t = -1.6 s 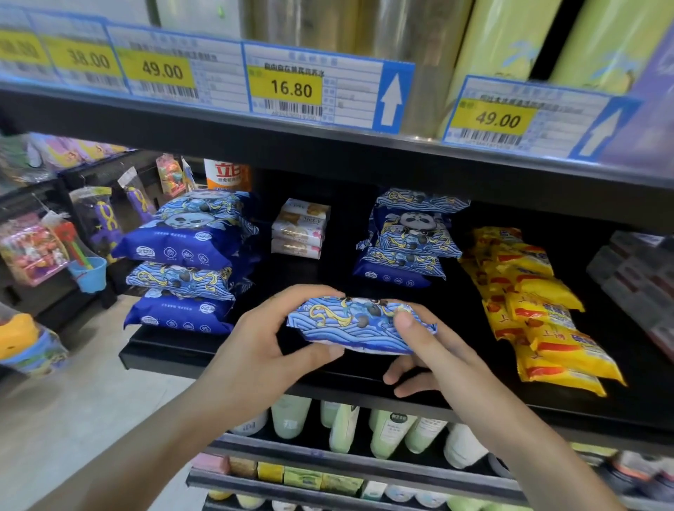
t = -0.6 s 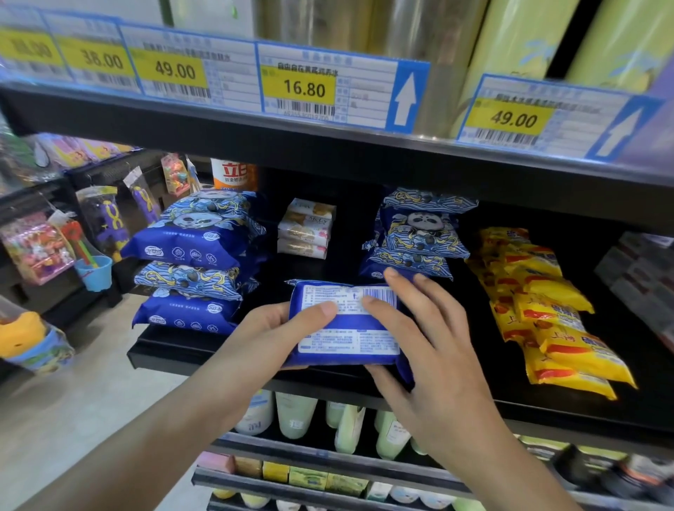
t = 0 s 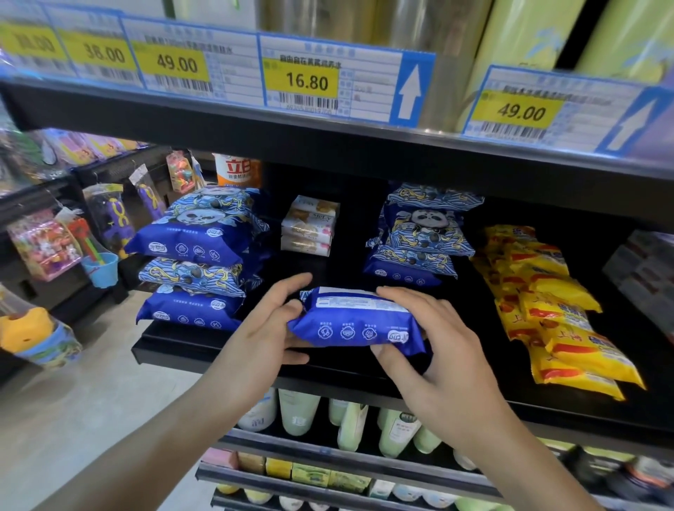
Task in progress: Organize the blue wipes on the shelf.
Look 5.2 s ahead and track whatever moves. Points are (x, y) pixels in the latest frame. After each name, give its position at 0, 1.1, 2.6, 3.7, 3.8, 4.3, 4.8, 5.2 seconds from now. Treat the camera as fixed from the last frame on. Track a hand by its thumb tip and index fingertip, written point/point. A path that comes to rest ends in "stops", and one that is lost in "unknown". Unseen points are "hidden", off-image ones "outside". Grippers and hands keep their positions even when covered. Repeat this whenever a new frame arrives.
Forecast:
blue panda wipes pack: (356, 320) (344, 319) (308, 267) stops
left hand: (291, 306)/(314, 276) (330, 298)/(330, 314) (332, 334)/(336, 318) stops
right hand: (380, 346)/(379, 292) (341, 362)/(344, 285) (428, 257)/(421, 216) (432, 247)/(419, 211) (431, 242)/(420, 207) (444, 217)/(455, 208) (449, 192)/(467, 195) (457, 191)/(471, 187)

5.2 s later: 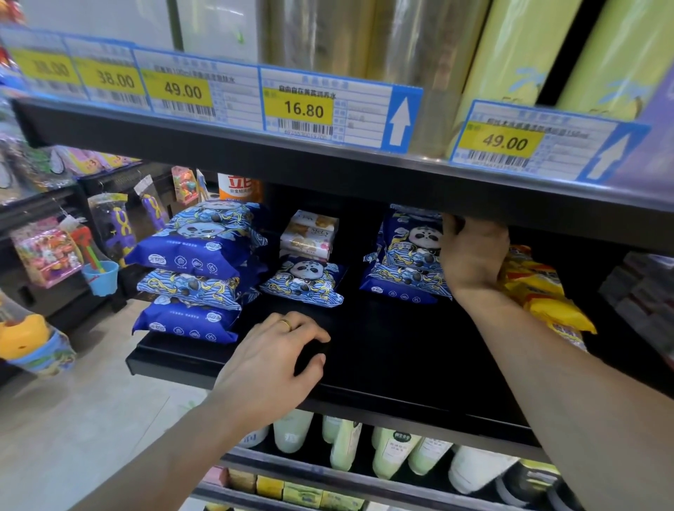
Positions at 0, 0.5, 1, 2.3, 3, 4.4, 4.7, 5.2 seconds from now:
blue panda wipes pack: (420, 212) (419, 231) (371, 331) (365, 356) (358, 346) (360, 357) (347, 342) (326, 331)
left hand: (323, 353)/(329, 335) (323, 349)/(329, 335) (358, 333)/(345, 318) (336, 377)/(355, 321) (340, 346)/(342, 326) (336, 382)/(344, 327) (335, 365)/(330, 327) (317, 322)/(319, 312)
right hand: (452, 209)/(466, 206) (444, 256)/(445, 242) (388, 368)/(395, 333) (396, 369)/(390, 326) (377, 364)/(379, 331) (433, 322)/(395, 328) (417, 339)/(433, 305) (341, 387)/(345, 307)

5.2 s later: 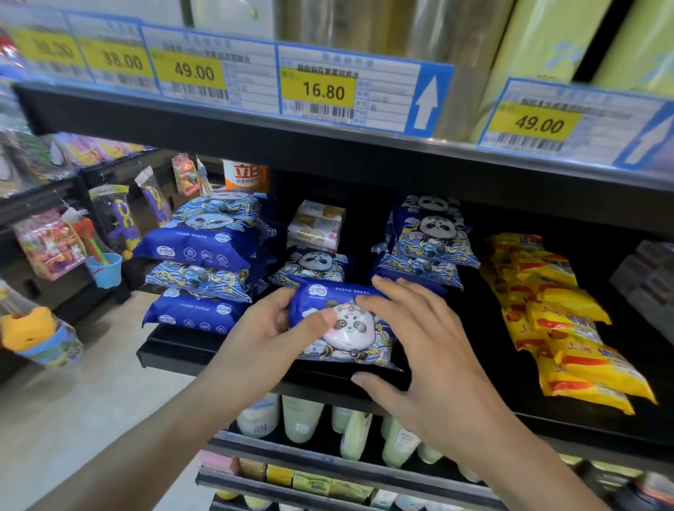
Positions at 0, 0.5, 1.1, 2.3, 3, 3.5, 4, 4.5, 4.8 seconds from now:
blue panda wipes pack: (341, 323) (349, 256) (307, 247) (315, 250) stops
blue panda wipes pack: (436, 239) (436, 239) (436, 239) (373, 309) (362, 327) (374, 317) (381, 324) (367, 330) (350, 329)
left hand: (330, 314)/(332, 304) (299, 319)/(317, 307) (326, 354)/(335, 336) (352, 301)/(351, 296) (350, 325)/(349, 299) (331, 342)/(354, 280) (364, 347)/(368, 296) (355, 346)/(352, 314) (344, 323)/(341, 313)
right hand: (356, 379)/(360, 299) (365, 282)/(370, 237) (322, 263)/(321, 231) (388, 348)/(379, 293) (376, 366)/(395, 297) (392, 352)/(406, 294) (407, 332)/(397, 300) (396, 326)/(407, 279) (375, 357)/(384, 313)

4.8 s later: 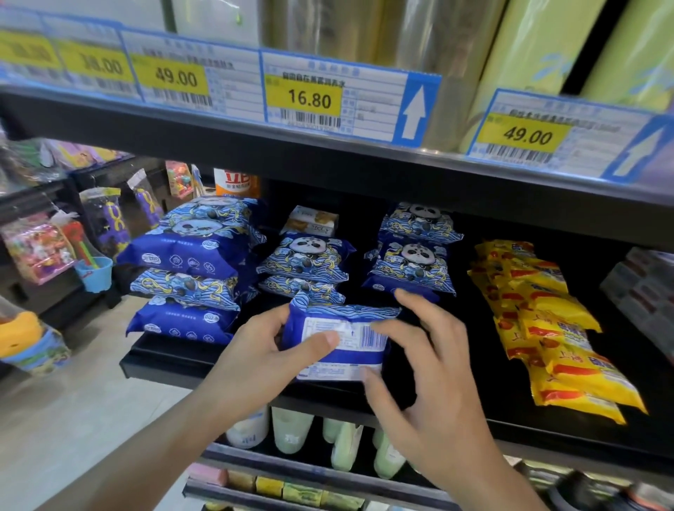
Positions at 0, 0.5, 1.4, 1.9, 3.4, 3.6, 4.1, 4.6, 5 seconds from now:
blue panda wipes pack: (339, 339) (339, 346) (359, 341) (332, 329) (307, 228) stops
blue panda wipes pack: (413, 266) (413, 266) (413, 266) (413, 266) (405, 263) (404, 265) (397, 293) (360, 342) (362, 338)
left hand: (333, 333)/(330, 322) (332, 317)/(337, 327) (334, 366)/(333, 299) (325, 329)/(329, 309) (333, 346)/(340, 328) (329, 347)/(336, 332) (334, 329)/(334, 310) (331, 342)/(322, 314) (303, 311)/(314, 288)
right hand: (364, 368)/(374, 323) (352, 386)/(353, 335) (383, 351)/(362, 323) (338, 374)/(336, 299) (404, 277)/(408, 251) (412, 298)/(415, 260) (404, 324)/(411, 277) (376, 384)/(392, 306) (380, 381)/(403, 314)

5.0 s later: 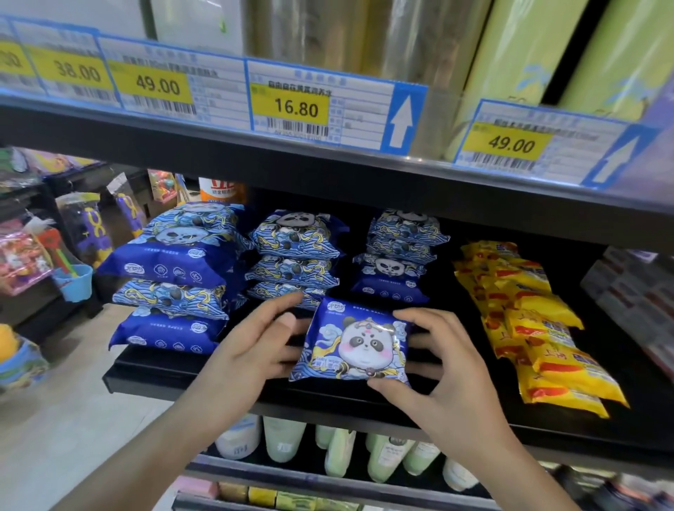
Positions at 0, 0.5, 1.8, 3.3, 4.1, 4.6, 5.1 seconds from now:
blue panda wipes pack: (354, 343) (358, 341) (337, 341) (254, 359) (236, 326) (289, 324) (289, 324)
left hand: (293, 318)/(304, 294) (322, 368)/(335, 284) (289, 326)/(300, 287) (285, 365)/(289, 339) (254, 392)/(267, 382) (369, 384)/(391, 369) (375, 390)/(398, 380)
right hand: (373, 387)/(394, 319) (379, 387)/(392, 316) (355, 349)/(352, 327) (306, 400)/(300, 319) (278, 333)/(287, 310) (404, 314)/(412, 280) (389, 305)/(394, 282)

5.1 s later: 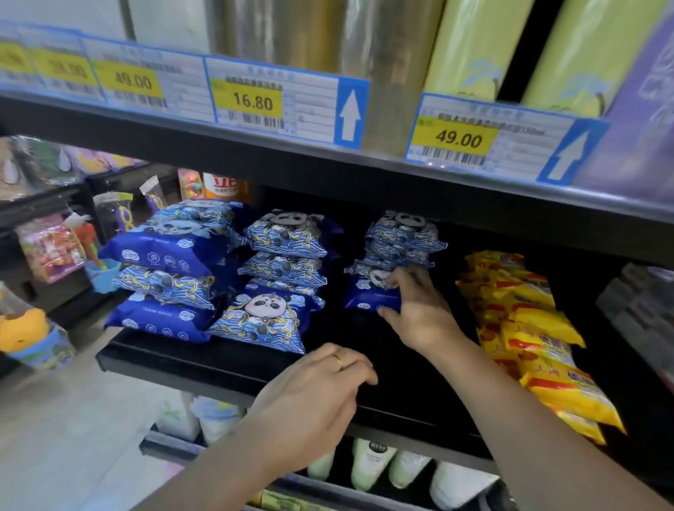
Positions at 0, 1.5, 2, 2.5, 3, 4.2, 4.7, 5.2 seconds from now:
blue panda wipes pack: (379, 287) (321, 344) (313, 346) (318, 352) (306, 322) (314, 337) (314, 354) (312, 352)
left hand: (352, 390)/(377, 383) (293, 320)/(293, 306) (280, 378)/(307, 302) (289, 373)/(311, 319) (288, 346)/(292, 308) (254, 285)/(280, 300) (276, 367)/(298, 293) (280, 373)/(287, 313)
right hand: (382, 309)/(388, 286) (342, 390)/(365, 313) (337, 405)/(361, 311) (346, 396)/(362, 314) (339, 380)/(362, 297) (333, 390)/(337, 317) (335, 395)/(335, 319) (338, 376)/(335, 314)

